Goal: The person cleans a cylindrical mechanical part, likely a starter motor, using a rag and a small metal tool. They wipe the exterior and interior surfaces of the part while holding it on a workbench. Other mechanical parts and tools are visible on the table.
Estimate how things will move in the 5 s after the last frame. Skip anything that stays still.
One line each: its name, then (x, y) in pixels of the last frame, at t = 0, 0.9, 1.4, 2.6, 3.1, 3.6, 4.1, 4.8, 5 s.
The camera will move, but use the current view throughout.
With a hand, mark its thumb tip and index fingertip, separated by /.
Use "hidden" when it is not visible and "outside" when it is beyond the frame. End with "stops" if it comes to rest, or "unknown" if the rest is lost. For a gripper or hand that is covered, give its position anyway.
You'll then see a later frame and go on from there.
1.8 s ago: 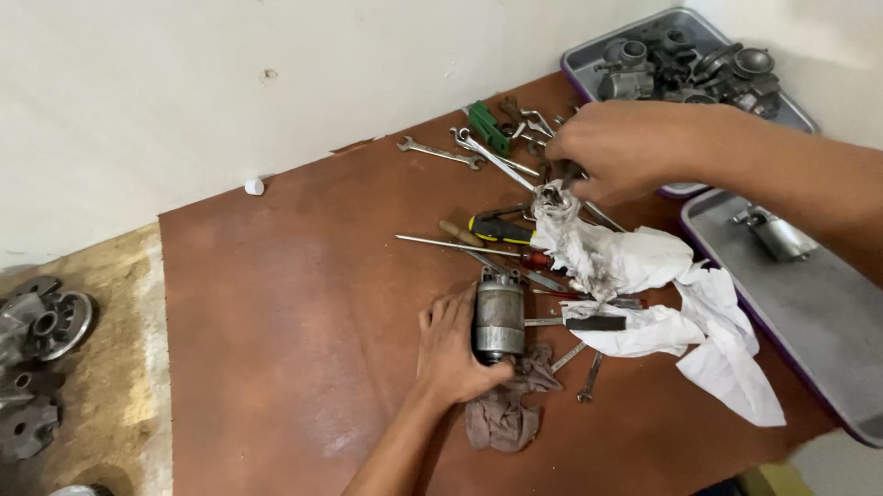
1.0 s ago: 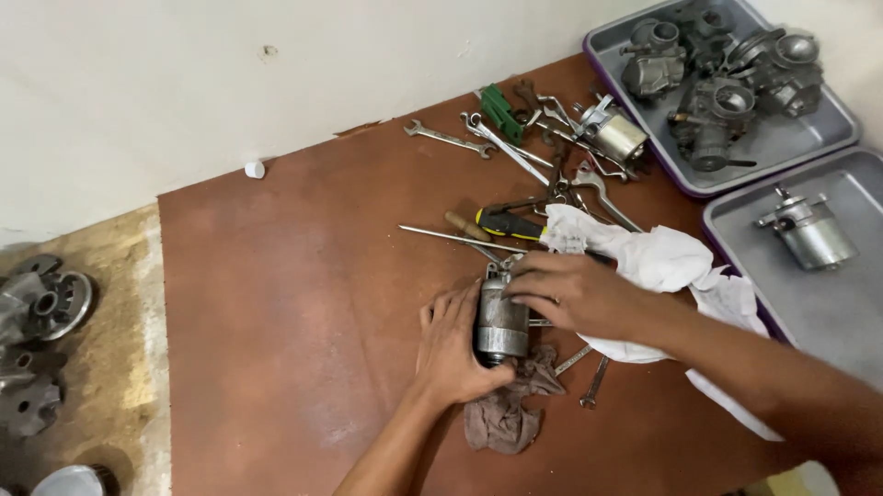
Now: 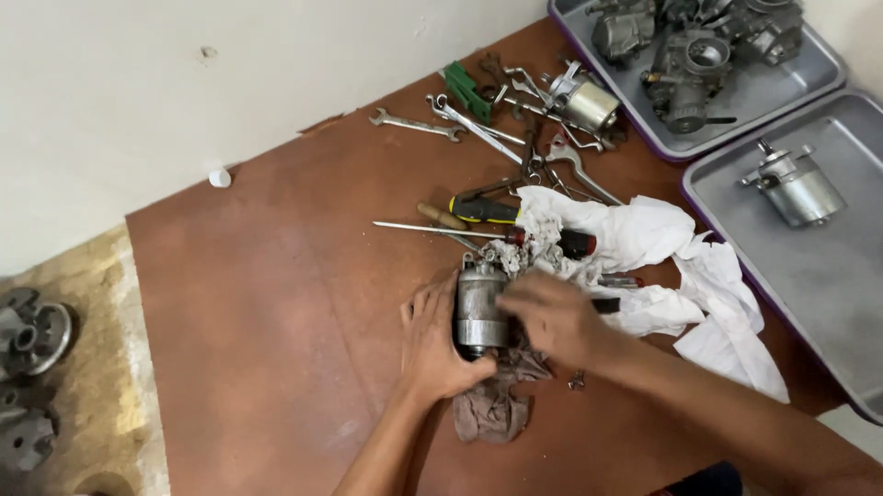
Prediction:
small flat metal scraper: hidden hidden hidden hidden hidden hidden (514, 277) (491, 316) (513, 309)
left hand: (495, 358)/(462, 271) (495, 357)/(465, 267) (497, 357)/(465, 267) (511, 351)/(465, 260) (513, 357)/(466, 267) (510, 363)/(467, 267) (506, 352)/(452, 263) (494, 330)/(484, 318) (478, 313)/(469, 313)
right hand: (516, 301)/(498, 298) (517, 305)/(496, 296) (520, 281)/(501, 279) (509, 314)/(497, 318) (508, 330)/(490, 313) (494, 355)/(485, 324) (512, 286)/(498, 264) (495, 317)/(492, 299) (509, 316)/(508, 305)

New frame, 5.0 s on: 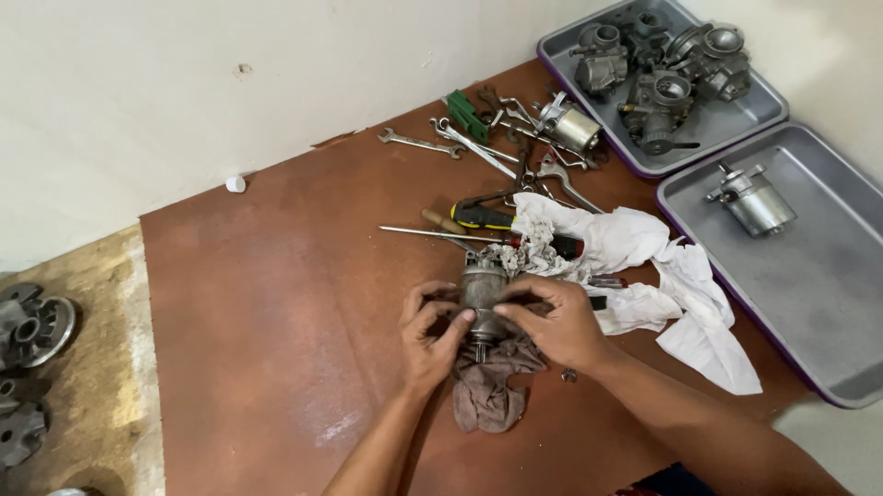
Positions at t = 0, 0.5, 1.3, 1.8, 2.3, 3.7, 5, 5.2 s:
left hand: (472, 310)/(464, 310) (489, 319)/(476, 297) (497, 343)/(464, 265) (497, 343)/(461, 264) (502, 338)/(461, 265) (503, 340)/(458, 264) (500, 332)/(458, 264) (502, 339)/(458, 265)
right hand: (501, 310)/(500, 299) (500, 308)/(483, 296) (514, 352)/(494, 305) (515, 344)/(501, 295) (513, 352)/(495, 304) (509, 316)/(489, 282) (537, 328)/(502, 308) (519, 307)/(488, 285)

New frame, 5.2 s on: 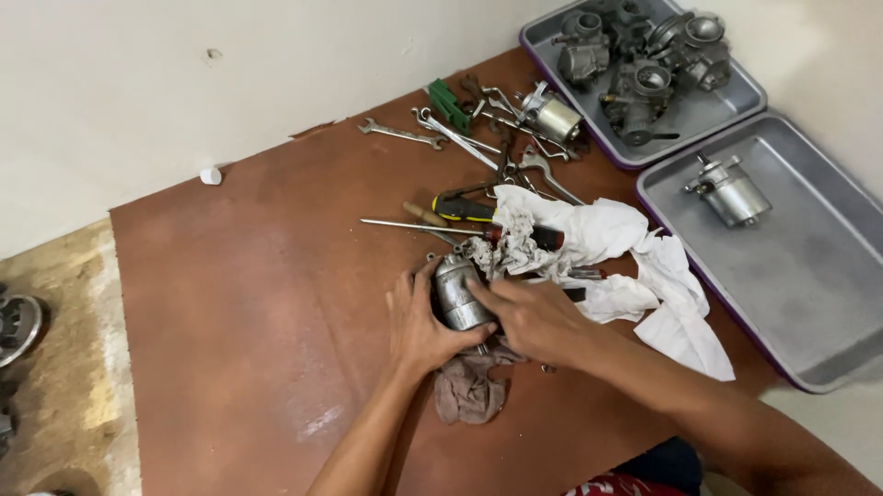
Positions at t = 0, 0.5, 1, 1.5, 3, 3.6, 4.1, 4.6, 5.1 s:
grimy cylindrical starter motor: (461, 293) (461, 293) (461, 292) (465, 297) (463, 290) (463, 290) (464, 289) (466, 289) (444, 282)
small flat metal scraper: hidden hidden (467, 309) (474, 277) hidden (514, 310) (547, 282) (539, 300) (520, 343)
left hand: (486, 334)/(441, 259) (487, 333)/(440, 258) (482, 332)/(444, 260) (488, 339)/(440, 258) (489, 328)/(440, 260) (489, 329)/(440, 260) (491, 329)/(440, 259) (491, 327)/(442, 259) (478, 305)/(414, 257)
right hand: (503, 301)/(471, 279) (500, 294)/(467, 265) (504, 324)/(469, 310) (493, 283)/(462, 259) (515, 293)/(472, 280) (503, 310)/(486, 298) (537, 286)/(523, 277) (527, 296)/(515, 289) (524, 359)/(506, 336)

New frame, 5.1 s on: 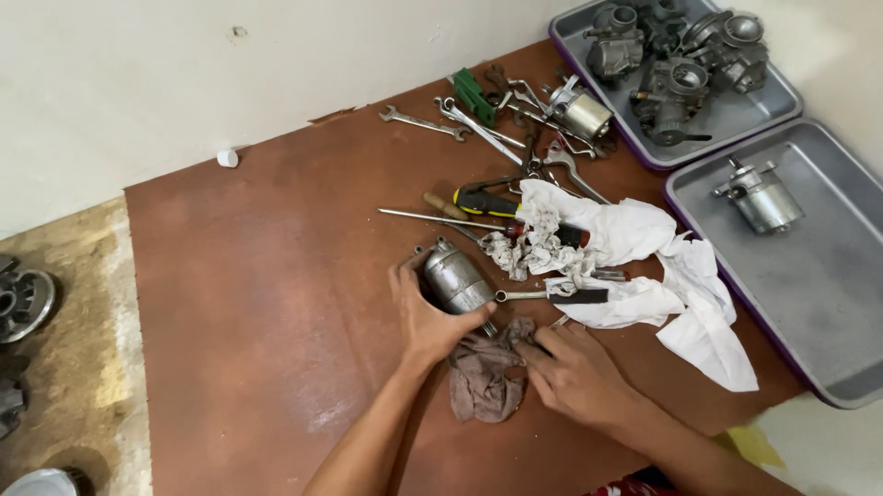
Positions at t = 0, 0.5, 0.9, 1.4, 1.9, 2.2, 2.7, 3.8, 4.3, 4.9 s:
stained white rag: (574, 276) (548, 265) (507, 267) (535, 261) (546, 262) (552, 267) (550, 262) (560, 268) (547, 277) (549, 274)
left hand: (491, 306)/(427, 253) (491, 311)/(432, 248) (492, 314)/(438, 241) (492, 319)/(443, 247) (491, 320)/(439, 248) (490, 322)/(441, 248) stops
right hand: (534, 362)/(517, 338) (567, 275)/(556, 262) (519, 256)/(507, 243) (477, 280)/(465, 282) (469, 263)/(461, 258) (484, 272)/(479, 265) (456, 261)/(452, 259) (471, 264)/(468, 260) (463, 308)/(459, 311) (445, 276)/(448, 276)

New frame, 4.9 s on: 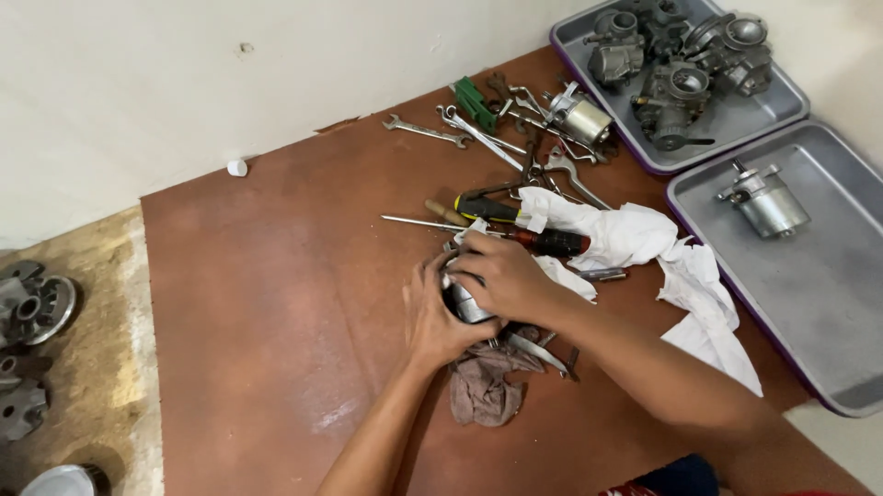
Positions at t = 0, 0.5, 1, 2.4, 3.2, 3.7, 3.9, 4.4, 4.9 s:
stained white rag: (555, 273) (557, 260) (560, 246) stops
left hand: (499, 326)/(456, 251) (499, 328)/(453, 252) (482, 330)/(459, 255) (491, 338)/(458, 253) (486, 337)/(462, 249) (496, 342)/(464, 251) (504, 349)/(465, 248) (493, 340)/(466, 253) (495, 337)/(469, 252)
right hand: (454, 275)/(457, 275) (567, 248)/(557, 232) (537, 357)/(524, 332) (489, 287)/(479, 270) (479, 324)/(463, 299) (489, 292)/(475, 266) (488, 311)/(471, 287) (481, 312)/(469, 293) (490, 310)/(477, 280)

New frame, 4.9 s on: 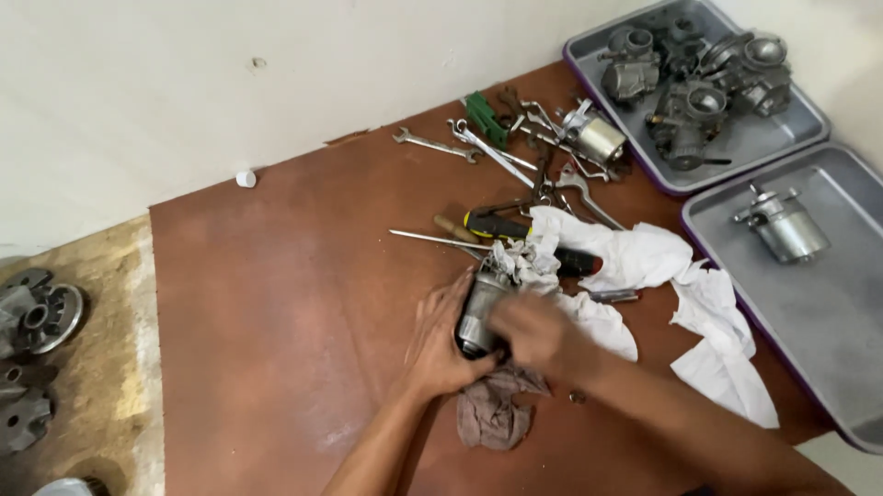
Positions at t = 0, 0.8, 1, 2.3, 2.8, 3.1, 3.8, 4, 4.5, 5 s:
right hand: (495, 336)/(482, 304) (504, 306)/(502, 275) (495, 315)/(491, 291) (494, 316)/(479, 300) (499, 334)/(478, 310) (511, 302)/(491, 283) (496, 318)/(490, 298) (509, 287)/(502, 273) (506, 308)/(496, 285) (506, 303)/(498, 280)

